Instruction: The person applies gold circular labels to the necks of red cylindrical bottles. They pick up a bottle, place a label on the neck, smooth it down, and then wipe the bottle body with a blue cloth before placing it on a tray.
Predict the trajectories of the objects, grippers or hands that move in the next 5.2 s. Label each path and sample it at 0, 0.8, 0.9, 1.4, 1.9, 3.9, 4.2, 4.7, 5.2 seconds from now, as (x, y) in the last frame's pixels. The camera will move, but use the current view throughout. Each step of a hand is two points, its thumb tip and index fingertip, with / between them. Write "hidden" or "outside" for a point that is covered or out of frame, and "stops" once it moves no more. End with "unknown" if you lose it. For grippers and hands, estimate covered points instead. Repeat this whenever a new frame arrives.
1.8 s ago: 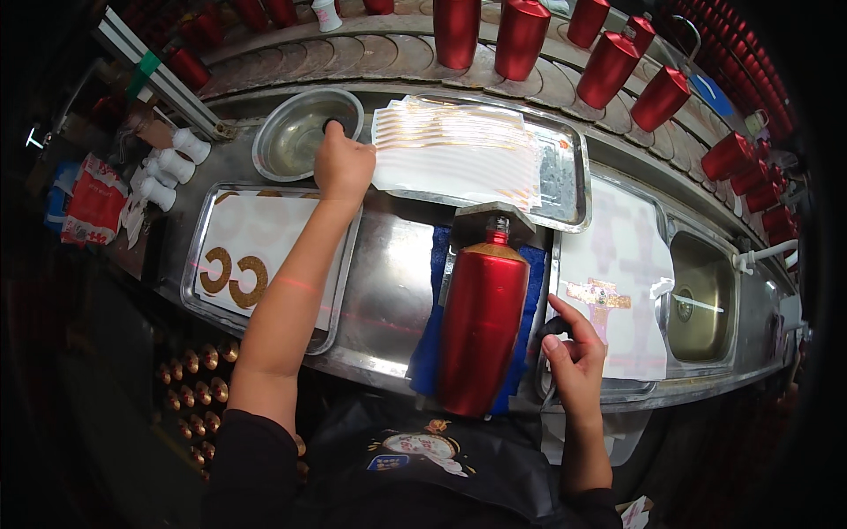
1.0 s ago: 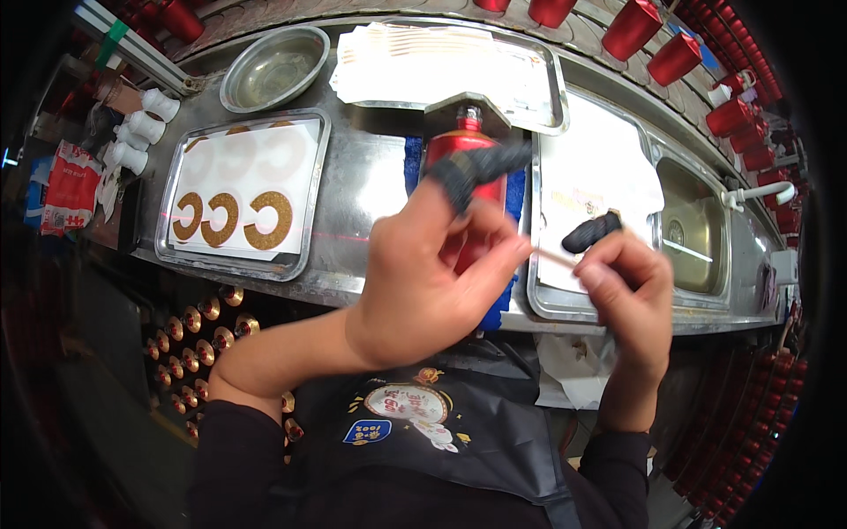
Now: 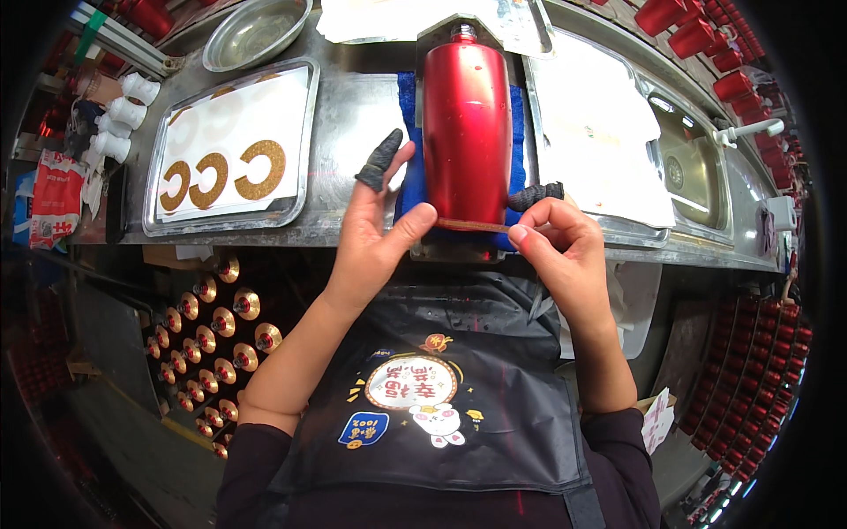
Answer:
thin gold strip decal: (471, 226) (477, 228) (480, 228) (480, 229) (475, 230) (500, 230) (462, 232) (476, 234) hidden
left hand: (431, 212)/(397, 144) (439, 214)/(414, 146) (449, 219)/(421, 146) (445, 223)/(416, 150) (434, 260)/(432, 229) (453, 248)/(477, 227) (453, 236)/(446, 171) (428, 264)/(432, 233) (463, 235)/(494, 206)

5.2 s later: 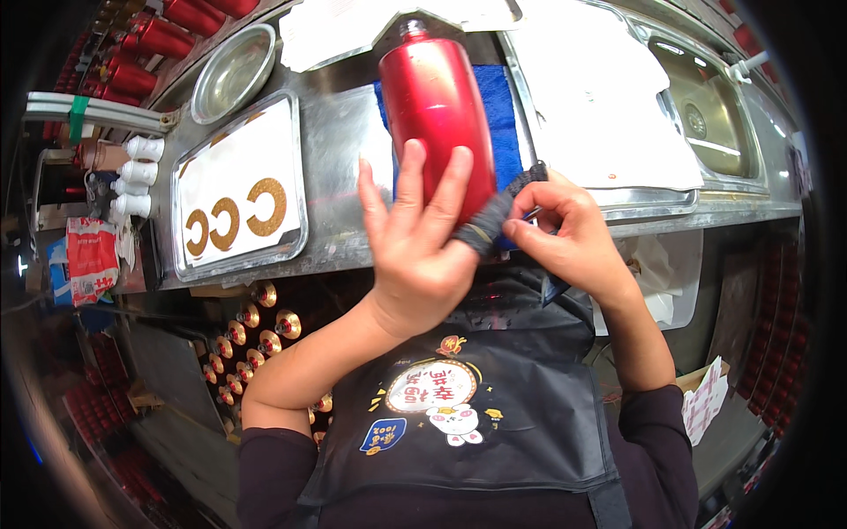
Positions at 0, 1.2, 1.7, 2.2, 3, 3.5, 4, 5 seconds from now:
thin gold strip decal: hidden (491, 230) (467, 241) (465, 237) (472, 238) (481, 234) (469, 238) (440, 244)
dark blue squeegee pad: (552, 287) (553, 287) (563, 307) (555, 288) (553, 296) (548, 292) (533, 300) (497, 317)
left hand: (466, 239)/(487, 205) (463, 229)/(479, 195) (434, 276)/(417, 233) (470, 254)/(480, 234) (432, 268)/(430, 240) (463, 227)/(476, 185) (432, 242)/(396, 172) (427, 243)/(389, 178)
right hand: (507, 231)/(516, 228) (508, 232)/(515, 234) (519, 239)/(527, 241) (507, 229)/(517, 232) (510, 234)/(518, 236) (510, 232)/(518, 234) (452, 247)/(496, 199) (469, 238)/(494, 202)

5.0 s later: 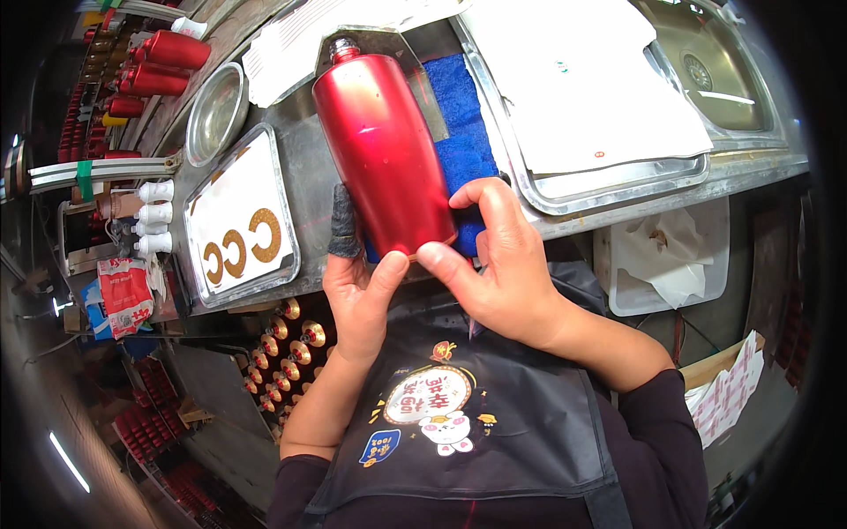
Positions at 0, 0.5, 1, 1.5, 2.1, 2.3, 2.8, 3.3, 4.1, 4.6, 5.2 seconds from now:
red bottle: (384, 155) (388, 149) (384, 143) (379, 144) (400, 141) (412, 139) (396, 141) (405, 153) (422, 169) (437, 160) (391, 153)
thin gold strip decal: (413, 257) (407, 254) (439, 234) (427, 241) (418, 247) (426, 240) (430, 245) (429, 255) (439, 269) (453, 268) (409, 258)
large gold-lettered label decal: hidden hidden hidden hidden (568, 77) (568, 77) (568, 77) (582, 70) (574, 29) outside (504, 35)
dark blue squeegee pad: (474, 325) (473, 318) (479, 306) (495, 326) (495, 323) hidden hidden hidden (573, 6) outside (657, 59)
left hand: (402, 257)/(362, 196) (418, 288)/(391, 249) (411, 275)/(411, 246) (424, 263)/(438, 245) (427, 237)/(371, 188) (416, 233)/(374, 188) (428, 235)/(386, 184) (436, 245)/(391, 190) (448, 260)/(430, 219) (451, 264)/(444, 221) (352, 156)/(301, 82)
right hand: (437, 248)/(461, 206) (437, 237)/(457, 198) (459, 226)/(454, 198) (489, 245)/(467, 213) (488, 269)/(472, 239) (486, 263)/(470, 239) (429, 312)/(404, 295) (587, 74)/(600, 54) outside outside outside

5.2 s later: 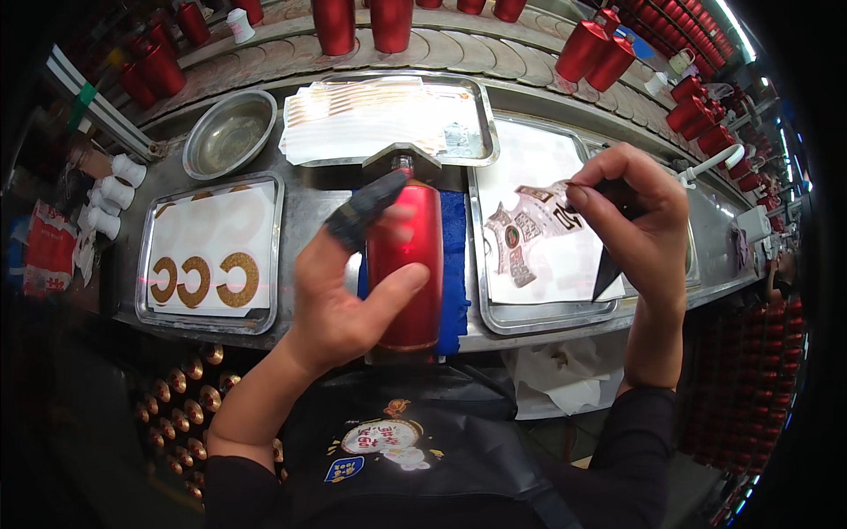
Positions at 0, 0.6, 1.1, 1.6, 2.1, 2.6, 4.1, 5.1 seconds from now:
large gold-lettered label decal: (532, 225) (408, 271) (408, 264) (408, 264) (402, 266) (403, 266) (408, 266) (413, 258)
dark blue squeegee pad: (609, 264) (479, 265) (472, 307) hidden hidden hidden hidden (486, 338)
left hand: (408, 266)/(398, 194) (375, 306)/(364, 285) (369, 296)/(343, 229) (397, 342)/(370, 239) (384, 327)/(349, 236) (394, 338)/(383, 252) unknown
right hand: (572, 195)/(579, 189) (417, 219)/(422, 212) (438, 319)/(440, 254) (441, 319)/(438, 244) (431, 327)/(423, 250) (423, 327)/(413, 251) (419, 321)/(411, 237) (435, 316)/(436, 230)

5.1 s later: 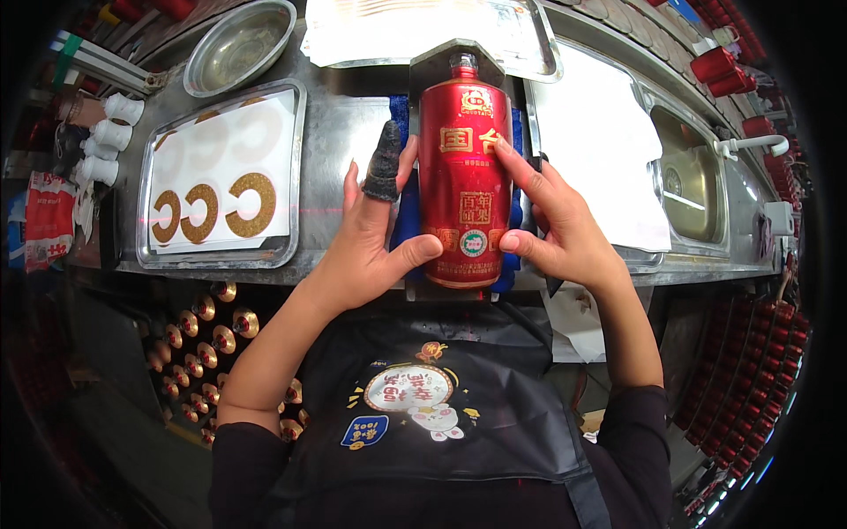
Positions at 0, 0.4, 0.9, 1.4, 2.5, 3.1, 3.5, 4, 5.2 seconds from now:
dark blue squeegee pad: (552, 280) (555, 284) (550, 290) (546, 292) (550, 290) (551, 293) hidden hidden (587, 193)
left hand: (446, 258)/(410, 143) (441, 253)/(405, 135) (450, 268)/(443, 158) (446, 240)/(409, 145) (422, 227)/(379, 135) (449, 252)/(436, 154) (456, 257)/(449, 161) (461, 267)/(447, 158) (460, 269)/(419, 148)
right hand: (496, 249)/(498, 146) (493, 251)/(500, 141) (488, 260)/(491, 153) (489, 255)/(487, 152) (499, 245)/(499, 148) (496, 254)/(501, 152) (490, 261)/(498, 158) (482, 259)/(477, 158) (600, 160)/(580, 139)

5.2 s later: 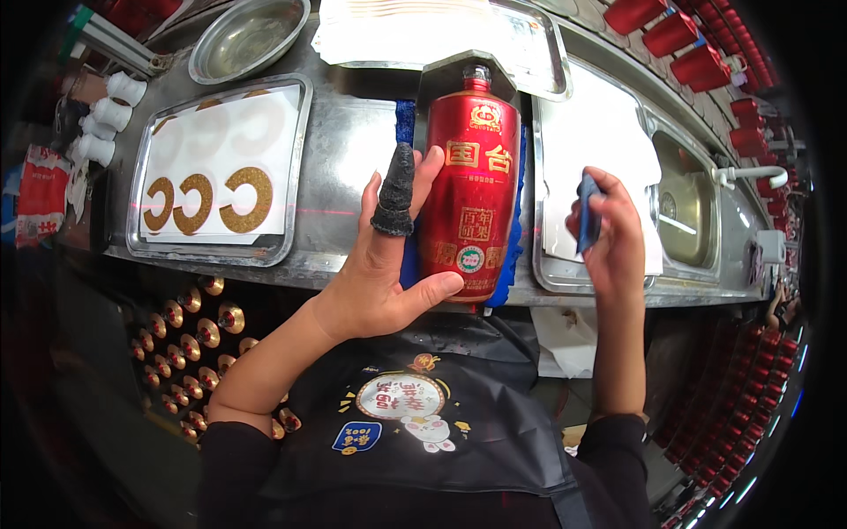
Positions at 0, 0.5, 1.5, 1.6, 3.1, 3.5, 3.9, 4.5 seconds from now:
red bottle: (468, 193) (468, 193) (468, 195) (465, 194) (467, 194) (459, 193) (451, 188) (467, 193)
thin gold strip decal: (466, 299) (466, 299) (452, 302) (451, 300) (463, 297) (450, 299) (444, 292) (456, 294)
large gold-lettered label decal: (476, 193) (476, 193) (478, 194) (478, 193) (472, 193) (461, 189) (433, 182) (477, 190)
dark blue squeegee pad: (586, 214) (548, 91) (512, 161) (513, 149) (482, 144) (510, 273) (516, 257) (550, 214)
left hand: (456, 282)/(427, 158) (463, 290)/(422, 160) (436, 215)/(430, 167) (431, 213)/(425, 166) (433, 279)/(411, 193) (466, 296)/(454, 194) (443, 299)/(419, 190) (450, 283)/(425, 185)
right hand: (602, 183)/(584, 160) (533, 100)/(535, 75) (521, 111)/(533, 82) (511, 120)/(521, 89) (497, 165)/(485, 151) (516, 251)/(527, 243) (519, 232)/(528, 228) (545, 195)/(558, 187)

